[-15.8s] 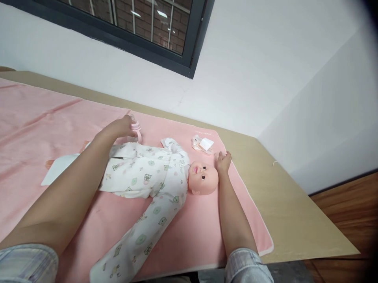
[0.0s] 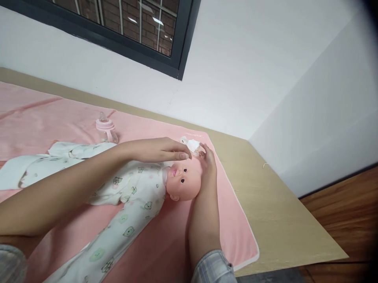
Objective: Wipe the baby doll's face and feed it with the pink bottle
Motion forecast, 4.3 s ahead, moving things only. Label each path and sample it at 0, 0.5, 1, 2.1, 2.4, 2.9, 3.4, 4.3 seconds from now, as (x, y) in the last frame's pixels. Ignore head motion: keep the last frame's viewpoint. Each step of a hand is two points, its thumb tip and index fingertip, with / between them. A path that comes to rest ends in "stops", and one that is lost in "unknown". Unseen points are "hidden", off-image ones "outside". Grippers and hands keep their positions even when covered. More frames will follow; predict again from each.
white folded wipe: (194, 146) (187, 135) (126, 140) (130, 144) (124, 139) (133, 141) (148, 165) (155, 167)
left hand: (190, 157)/(190, 160) (170, 147)/(176, 139) (167, 146)/(169, 140) (166, 155)/(161, 156) (167, 151)/(170, 148) (168, 149)/(165, 150) (168, 170)/(166, 172) (165, 169)/(169, 171)
right hand: (203, 143)/(200, 143) (207, 138)/(201, 135) (173, 146)/(167, 133) (173, 141)/(173, 135) (169, 144)/(164, 134) (172, 141)/(171, 127) (193, 137)/(192, 134) (189, 153)/(187, 152)

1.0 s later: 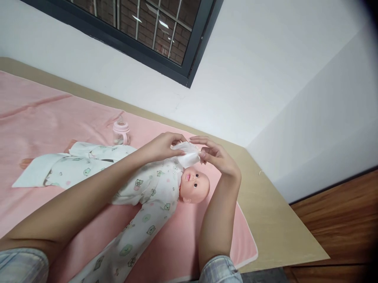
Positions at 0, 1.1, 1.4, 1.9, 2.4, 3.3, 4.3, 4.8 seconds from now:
white folded wipe: (187, 154) (187, 157) (184, 153) (184, 153) (185, 172) (185, 173) (189, 168) (191, 169)
left hand: (187, 153)/(187, 148) (189, 162)/(181, 161) (190, 158)/(189, 155) (190, 156)/(184, 156) (186, 175)/(183, 176) (181, 173)/(183, 175) (186, 170)/(184, 173) (187, 170)/(192, 173)
right hand: (198, 155)/(190, 143) (196, 150)/(193, 144) (191, 152)/(186, 142) (192, 149)/(190, 136) (205, 145)/(203, 142) (196, 158)/(194, 157) stops

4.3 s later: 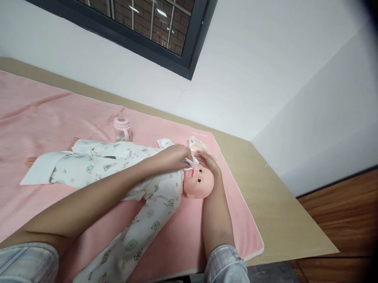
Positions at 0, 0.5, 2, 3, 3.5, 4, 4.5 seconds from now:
left hand: (189, 165)/(186, 169) (190, 165)/(195, 169) (186, 172)/(190, 173) (185, 168)/(191, 172) (189, 167)/(192, 169) (188, 165)/(193, 168) (186, 168)/(195, 174)

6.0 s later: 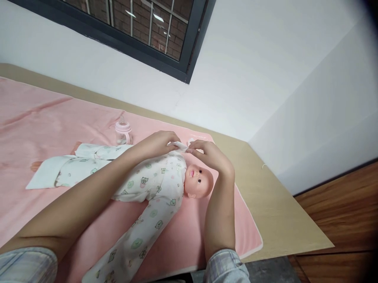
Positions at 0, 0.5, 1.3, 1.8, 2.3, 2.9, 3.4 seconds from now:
pink baby bottle: (123, 132) (123, 132) (123, 132) (123, 132) (122, 130) (122, 126) (157, 123)
white folded wipe: (182, 147) (202, 151) (201, 146) stops
clear bottle cap: hidden hidden hidden (211, 158) (210, 162) (212, 161) (229, 143)
left hand: (177, 146)/(179, 148) (153, 123)/(152, 125) (144, 117)/(143, 120) (126, 126)/(118, 116) (124, 134)/(124, 124) (130, 131)/(129, 120) (163, 130)/(162, 112)
right hand: (189, 150)/(186, 156) (208, 152)/(204, 149) (204, 150)/(206, 144) (218, 153)/(215, 149) (211, 158)/(216, 154) (210, 160)/(219, 155) (223, 143)/(230, 140)

